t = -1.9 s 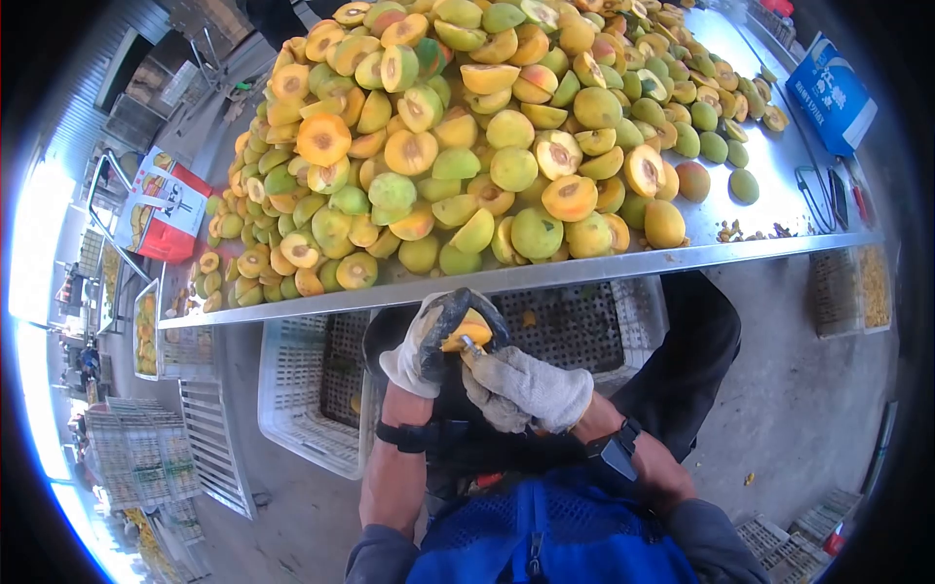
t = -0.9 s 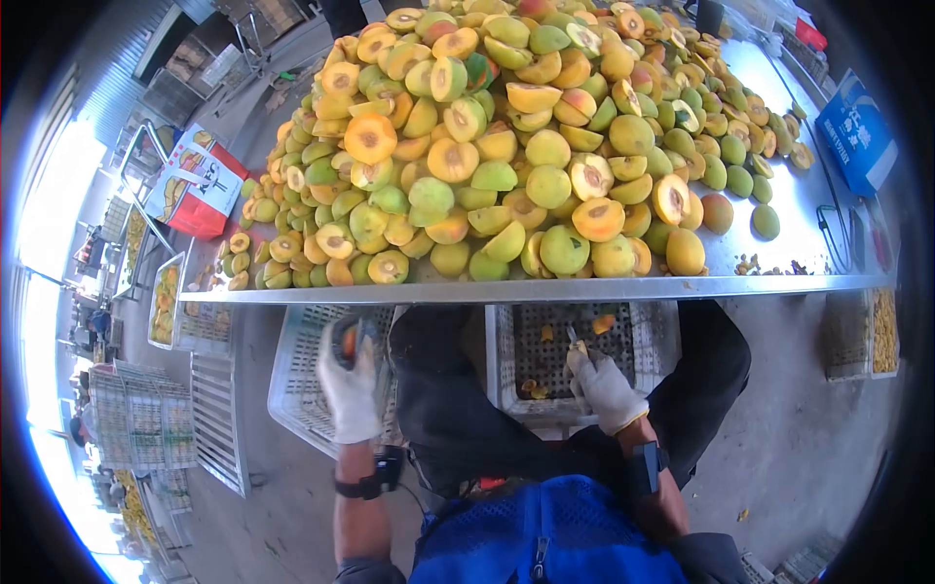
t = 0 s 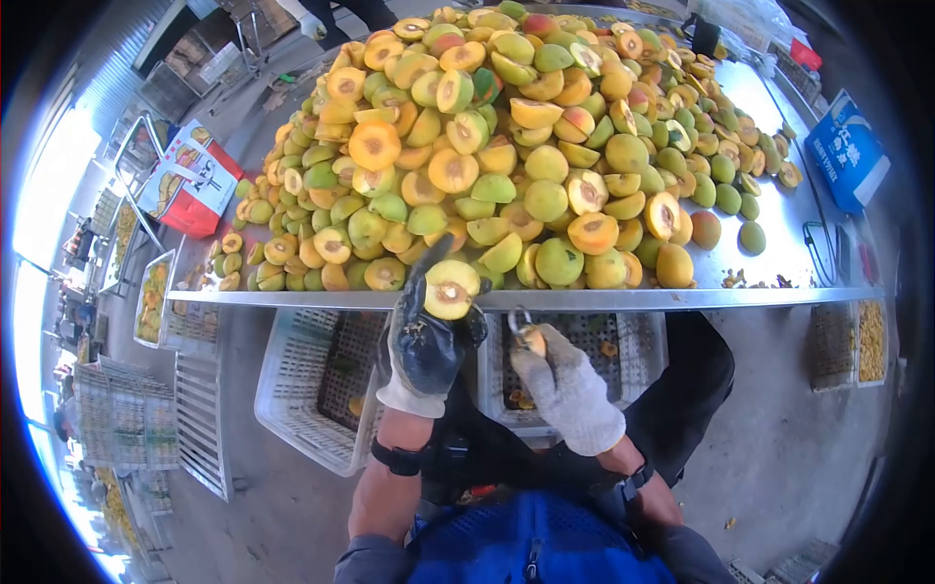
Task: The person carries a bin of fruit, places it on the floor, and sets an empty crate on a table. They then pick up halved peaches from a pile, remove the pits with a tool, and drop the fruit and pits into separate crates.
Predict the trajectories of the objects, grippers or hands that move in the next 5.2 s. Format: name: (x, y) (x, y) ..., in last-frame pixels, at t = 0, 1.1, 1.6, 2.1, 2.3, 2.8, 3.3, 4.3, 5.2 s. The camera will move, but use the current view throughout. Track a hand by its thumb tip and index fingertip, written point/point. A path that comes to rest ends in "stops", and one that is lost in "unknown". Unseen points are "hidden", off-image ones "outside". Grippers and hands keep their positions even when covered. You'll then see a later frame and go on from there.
metal pitting tool: (526, 330) (508, 339) (506, 359) (527, 361) (534, 361) (552, 363) (547, 355) (548, 351) (534, 360)
green peach half: (451, 289) (492, 322) (502, 337) (509, 346) (513, 351) (371, 355) hidden hidden hidden
bright orange peach half: (374, 143) (374, 143) (374, 143) (374, 143) (374, 143) (374, 143) (377, 143) (520, 346) (515, 347)
left hand: (457, 293)/(453, 260) (482, 319)/(488, 298) (502, 333)/(501, 308) (524, 329)/(521, 310) (494, 320)/(505, 317) (371, 346)/(368, 330) (379, 153)/(345, 132) (507, 343)/(511, 326) (498, 339)/(510, 329)
right hand: (523, 357)/(524, 341) (505, 357)/(503, 356) (495, 389)/(499, 390) (519, 381)/(510, 406) (513, 389)/(524, 414) (550, 377)/(548, 399) (541, 374)/(543, 378) (548, 362)/(550, 370) (531, 376)/(540, 375)

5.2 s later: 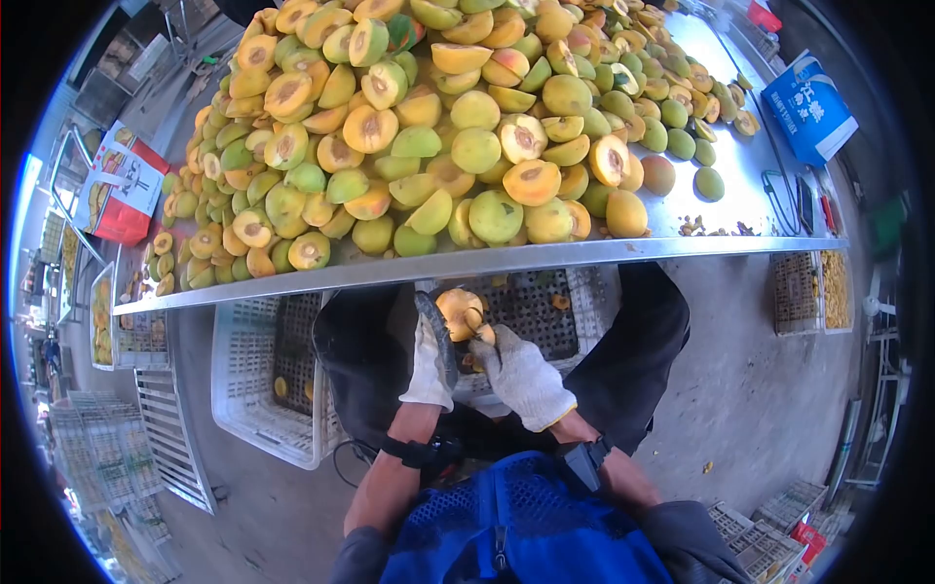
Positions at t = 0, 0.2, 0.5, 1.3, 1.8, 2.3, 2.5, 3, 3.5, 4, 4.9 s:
metal pitting tool: (479, 327) (473, 325) (472, 338) (521, 319) (504, 322) (483, 291) (491, 286) (450, 327) (452, 336) (451, 336) (445, 349)
bright orange peach half: (459, 312) (462, 310) (463, 315) (413, 334) hidden hidden hidden hidden hidden hidden hidden
pale yellow-green peach half: (285, 146) (285, 146) (285, 146) (285, 146) (285, 146) (402, 294) (448, 321) (426, 315) (440, 313) (446, 311) (458, 324)
left hand: (437, 307)/(450, 294) (441, 310)/(444, 293) (445, 314)/(441, 299) (408, 329)/(403, 308) (272, 186)/(234, 157) (422, 326)/(392, 250) (463, 347)/(435, 274) (387, 307)/(427, 291) (429, 313)/(427, 290) (446, 316)/(442, 290) (440, 325)/(443, 290)
right hand: (478, 345)/(488, 342) (470, 343)/(480, 343) (463, 350)/(470, 352) (529, 323)/(518, 351) (501, 329)/(494, 355) (475, 312)/(469, 328) (475, 313)/(467, 329) (448, 349)/(459, 344) (445, 352)/(445, 358) (448, 352)/(452, 387) (440, 360)/(450, 401)

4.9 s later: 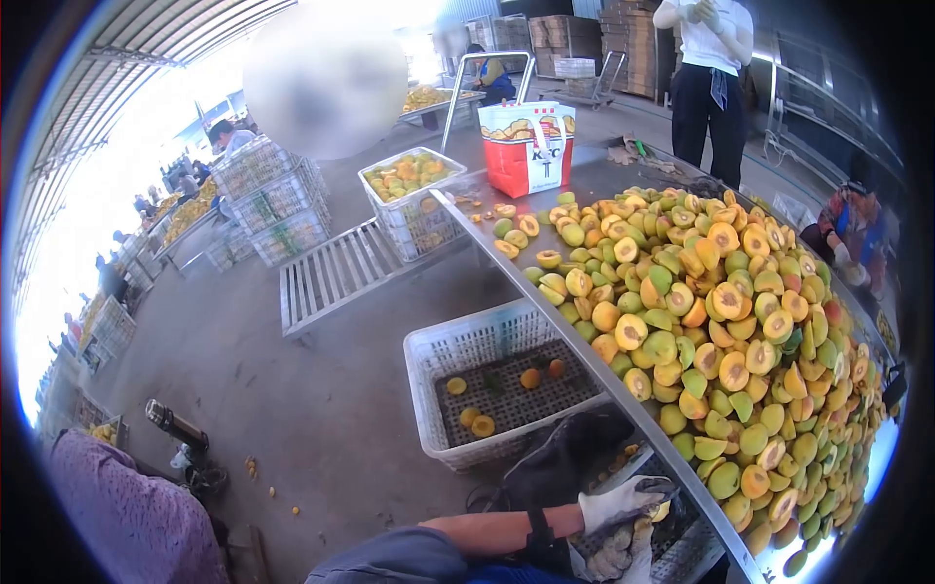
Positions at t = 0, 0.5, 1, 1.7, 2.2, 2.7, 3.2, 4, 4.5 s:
metal pitting tool: (654, 515) (650, 517) (671, 532) (666, 538) (667, 493) (678, 556) (680, 557) (683, 558) (691, 547)
pale yellow-green peach half: (657, 510) (646, 514) (614, 465) hidden hidden hidden hidden hidden hidden
yellow-green peach half: (659, 344) (659, 344) (659, 344) (659, 344) hidden hidden hidden hidden (655, 520)
left hand: (661, 502)/(674, 488) (653, 492)/(660, 501) (618, 439)/(629, 446) (655, 368)/(665, 337) (636, 459)/(655, 442) (631, 514)/(643, 506) (636, 490)/(641, 480) (690, 522)/(692, 511) (676, 529)/(678, 520)
right hand: (649, 518)/(624, 539) (646, 531)/(621, 548) (666, 544)/(643, 557) (659, 539)/(640, 549) (654, 504)/(644, 505) (674, 558)/(672, 558) (681, 556)/(678, 553) (683, 558)/(679, 557) (678, 548)/(682, 542)

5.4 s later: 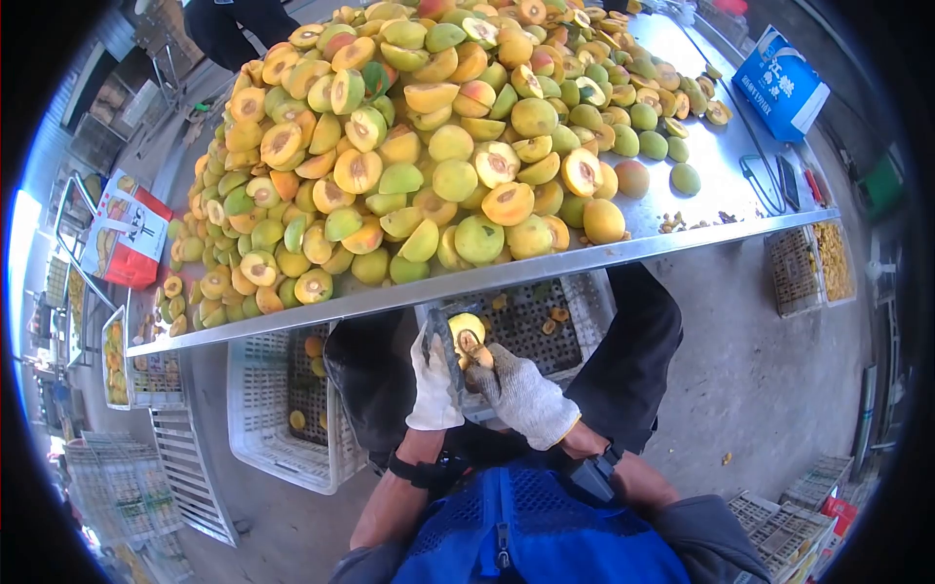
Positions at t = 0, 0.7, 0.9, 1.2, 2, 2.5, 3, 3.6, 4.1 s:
metal pitting tool: (478, 352) (484, 370) (489, 363) (488, 363) (491, 372) (523, 338) (520, 343) (464, 325) (466, 337)
yellow-green peach half: (466, 334) (486, 347) (488, 340) (478, 335) (495, 353) (263, 355) hidden hidden hidden
yellow-green peach half: (419, 241) (419, 241) (419, 241) (419, 241) (419, 241) (419, 241) (422, 242) (428, 314) (435, 325)
left hand: (438, 331)/(446, 314) (489, 331)/(483, 329) (479, 325)/(480, 321) (489, 346)/(482, 318) (455, 334)/(477, 328) (289, 352)/(261, 322) (409, 269)/(426, 218) (420, 314)/(424, 280) (444, 326)/(433, 303)
right hand: (479, 371)/(482, 365) (476, 381)/(481, 378) (485, 377)/(490, 377) (481, 378)/(485, 386) (495, 386)/(502, 415) (521, 345)/(512, 370) (517, 353)/(512, 373) (466, 353)/(470, 338) (468, 359)/(476, 352)

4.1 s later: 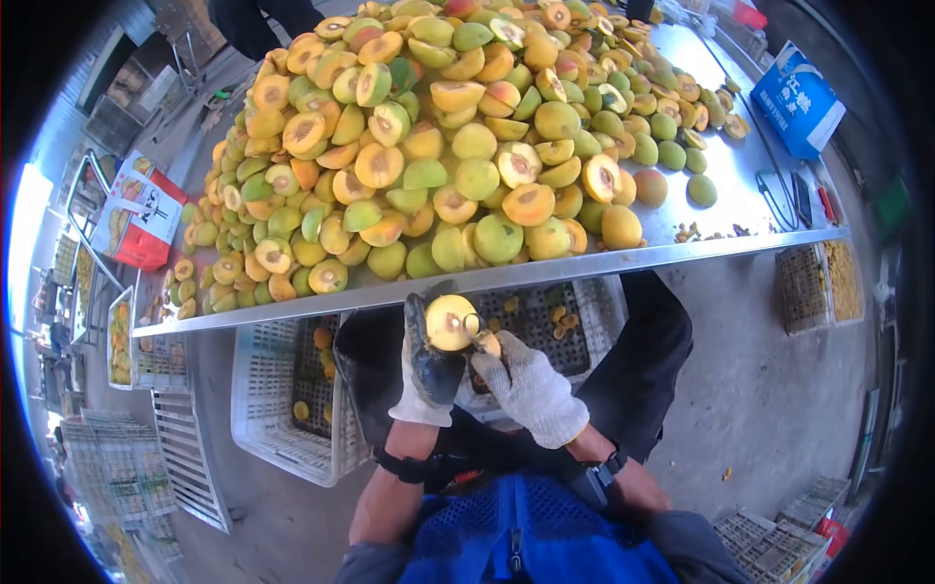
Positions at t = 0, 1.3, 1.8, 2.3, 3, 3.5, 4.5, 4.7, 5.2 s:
metal pitting tool: (481, 334) (495, 359) (495, 364) (497, 368) (558, 323) (534, 337) (484, 366) stops
yellow-green peach half: (450, 321) (486, 327) (495, 337) (481, 336) (283, 350) hidden hidden hidden hidden
yellow peach half: hidden hidden hidden hidden hidden (359, 223) (453, 350) stops
left hand: (459, 323)/(449, 299) (481, 320)/(480, 301) (469, 322)/(486, 312) (429, 318)/(458, 302) (307, 336)/(281, 309) (376, 243)/(361, 211) (445, 350)/(449, 330) (442, 354)/(443, 333) (419, 342)/(452, 332)
right hand: (482, 357)/(490, 350) (492, 374)/(487, 400) (495, 381)/(488, 409) (498, 388)/(497, 381) (555, 340)/(557, 340) (530, 362)/(539, 357) (482, 401)/(476, 374) (485, 412)/(473, 384) (485, 396)/(477, 377)

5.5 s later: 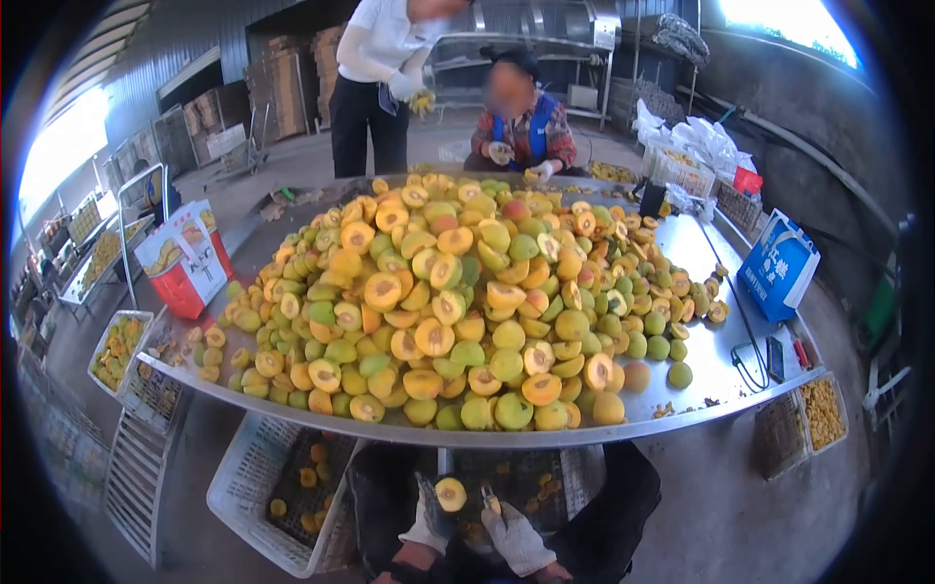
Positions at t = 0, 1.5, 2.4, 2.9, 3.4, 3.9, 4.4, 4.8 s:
metal pitting tool: (491, 499) (470, 507) (524, 487) (515, 492) (516, 470) (510, 474) (494, 495) (511, 484)
yellow peach half: (450, 493) (474, 494) (381, 475) hidden hidden hidden hidden hidden
orange-yellow peach half: (422, 384) (422, 384) (422, 384) (428, 379) (490, 493) (461, 482) (470, 485) (473, 495)
left hand: (441, 487)/(448, 474) (470, 485)/(481, 486) (371, 472)/(364, 461) (435, 407)/(426, 369) (485, 517)/(497, 466) (445, 469)/(458, 456) (466, 480)/(469, 467) (466, 487)/(468, 474)
right hand: (485, 523)/(482, 509) (474, 514)/(470, 536) (521, 490)/(512, 510) (509, 505)/(505, 515) (511, 482)/(494, 487) (500, 495)/(505, 481) (486, 507)/(489, 503) (495, 500)/(505, 483)

